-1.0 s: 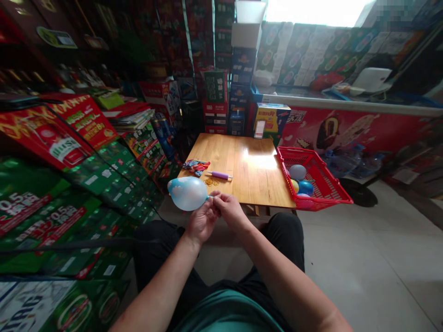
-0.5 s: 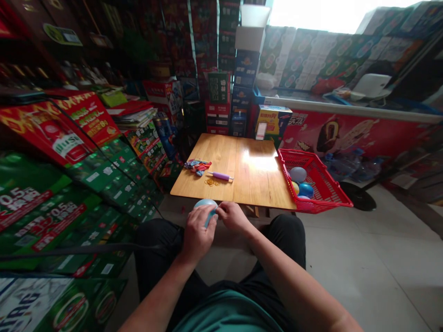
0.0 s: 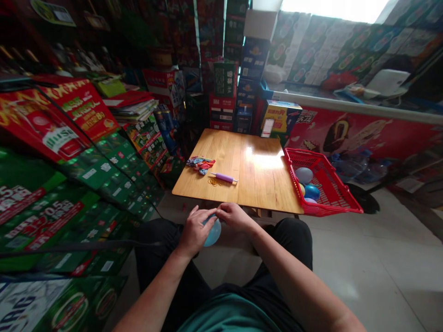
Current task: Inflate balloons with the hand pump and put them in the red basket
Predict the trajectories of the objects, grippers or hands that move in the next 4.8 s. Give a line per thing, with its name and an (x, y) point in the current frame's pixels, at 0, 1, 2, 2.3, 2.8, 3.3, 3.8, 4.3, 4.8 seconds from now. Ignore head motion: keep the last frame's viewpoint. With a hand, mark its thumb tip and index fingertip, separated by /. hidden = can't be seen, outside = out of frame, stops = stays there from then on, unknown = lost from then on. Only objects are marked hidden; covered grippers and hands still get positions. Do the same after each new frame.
light blue balloon: (212, 231) (205, 212) (225, 214) (224, 215) (221, 208) (220, 216) (221, 210) (221, 213) (219, 218)
left hand: (216, 217)/(219, 211) (205, 196)/(207, 199) (226, 192)/(224, 194) (227, 193)/(223, 194) (220, 188)/(216, 187) (226, 197)/(222, 196) (221, 191)/(217, 188) (224, 193)/(222, 192) (227, 197)/(227, 196)
right hand: (215, 212)/(218, 219) (222, 183)/(219, 182) (226, 188)/(232, 194) (229, 184)/(229, 192) (225, 193)/(228, 195) (222, 193)/(226, 195) (227, 192)/(230, 194) (226, 194)/(230, 195) (224, 196)/(227, 197)

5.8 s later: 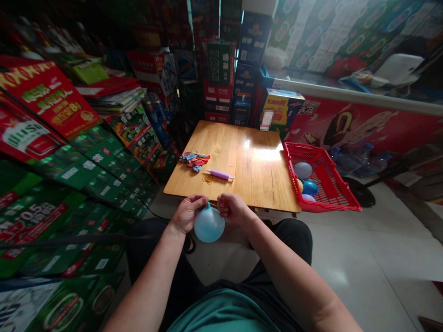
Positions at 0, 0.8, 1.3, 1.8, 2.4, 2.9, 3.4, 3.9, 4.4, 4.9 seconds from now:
light blue balloon: (209, 224) (208, 226) (205, 231) (211, 226) (219, 210) (254, 194) (291, 187) (302, 175) (315, 175) (315, 175)
left hand: (209, 200)/(206, 200) (216, 204)/(213, 199) (214, 209)/(217, 205) (214, 200)/(213, 199) (225, 192)/(224, 188) (271, 187)/(261, 184) (312, 179)/(301, 171) (320, 167)/(314, 162) (315, 170)/(311, 165) (290, 186)/(283, 183)
right hand: (219, 201)/(224, 202) (214, 202)/(216, 204) (212, 202)/(219, 207) (218, 200)/(222, 204) (242, 196)/(242, 197) (288, 189)/(286, 190) (326, 184)/(325, 186) (330, 177)/(332, 180) (325, 181)/(328, 183) (318, 190)/(314, 190)

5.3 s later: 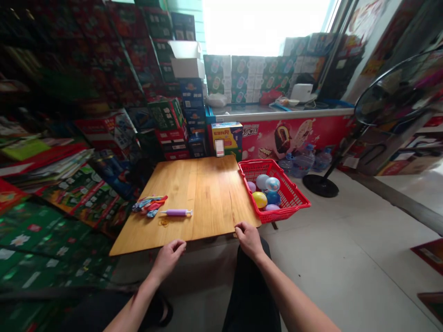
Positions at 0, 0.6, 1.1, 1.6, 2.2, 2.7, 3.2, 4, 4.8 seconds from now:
orange balloon with flower print: hidden hidden hidden hidden (150, 195) (167, 199) stops
left hand: (187, 243)/(186, 248) (57, 292)/(57, 291) (126, 288)/(127, 280) (145, 206)/(147, 204) (146, 196)/(148, 197) (163, 196)/(165, 199) (162, 196)/(164, 199) (162, 196)/(164, 199) (158, 198)/(157, 198)
right hand: (238, 228)/(236, 230) (229, 228)/(227, 229) (227, 228)/(227, 230) (197, 209)/(198, 211) (181, 197)/(181, 199) (164, 204)/(174, 194) (174, 201)/(177, 198) (173, 198)/(177, 200) (172, 195)/(176, 200)

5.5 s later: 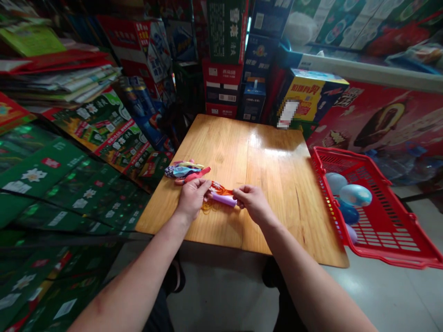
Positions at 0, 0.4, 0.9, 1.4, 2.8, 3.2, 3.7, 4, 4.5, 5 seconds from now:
orange balloon with flower print: (221, 190) (213, 182) (214, 176) (217, 180) (218, 178) (221, 179) (221, 186) (216, 181) (209, 172) (214, 173)
purple hand pump: (224, 199) (224, 199) (224, 199) (224, 199) (224, 199) (224, 199) (224, 199) (226, 193) (238, 191) (236, 195)
left hand: (213, 180)/(211, 185) (187, 170)/(185, 175) (175, 165)/(172, 171) (193, 169)/(190, 174) (176, 169)/(175, 174) (207, 169)/(212, 178) (225, 179)/(223, 186) (217, 174)/(217, 177) (208, 172)/(206, 169) (218, 174)/(216, 172)
right hand: (231, 190)/(235, 198) (243, 186)/(246, 193) (257, 178)/(260, 183) (249, 182)/(252, 185) (265, 181)/(268, 183) (227, 187)/(229, 189) (223, 183)/(222, 191) (228, 198)/(228, 193) (246, 198)/(242, 196) (244, 200)/(241, 199)

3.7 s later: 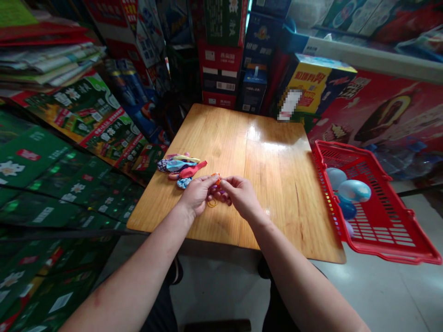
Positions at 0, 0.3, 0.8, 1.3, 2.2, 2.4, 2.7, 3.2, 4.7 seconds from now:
orange balloon with flower print: (217, 182) (213, 176) (205, 166) (211, 168) (212, 171) (210, 171) (210, 174) (211, 173) (209, 169)
purple hand pump: (219, 192) (223, 188) (236, 187) (235, 190) stops
left hand: (222, 174)/(220, 181) (214, 169)/(213, 171) (203, 166)/(202, 163) (214, 168)/(212, 166) (218, 170)/(218, 170) (217, 172)/(217, 172) (216, 174)/(214, 174) (218, 178)/(217, 175) (219, 181)/(218, 178)
right hand: (219, 178)/(219, 187) (225, 194)/(225, 189) (244, 194)/(240, 192) (242, 197)/(239, 196) (238, 194)/(233, 197) (234, 198)/(234, 194) (236, 199)/(237, 193) stops

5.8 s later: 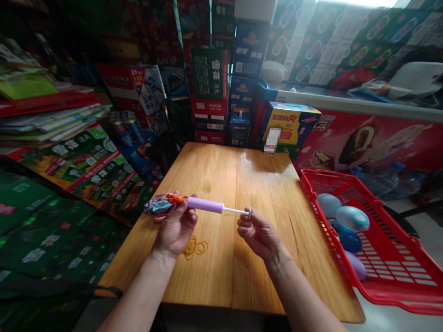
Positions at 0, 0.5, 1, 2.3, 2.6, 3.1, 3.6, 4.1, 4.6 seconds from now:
orange balloon with flower print: (176, 199) (183, 200) (182, 201) (178, 202) (174, 203) (163, 200) (169, 202) (178, 204) (177, 202)
purple hand pump: (206, 206) (213, 206) (218, 211) (215, 211) (214, 212) (203, 204) (210, 208) (216, 212) (216, 212)
left hand: (189, 201)/(186, 197) (194, 198)/(193, 198) (202, 205)/(202, 202) (197, 203)/(200, 201) (196, 204)/(198, 200) (188, 200)/(188, 197) (192, 201)/(195, 198) (200, 205)/(203, 203) (202, 207)/(205, 203)
right hand: (250, 210)/(248, 212) (250, 209)/(247, 209) (242, 213)/(241, 212) (241, 212)/(240, 211) (243, 212)/(243, 211) (248, 209)/(248, 207) (244, 210)/(245, 208) (238, 213)/(239, 211) (237, 215)/(238, 213)

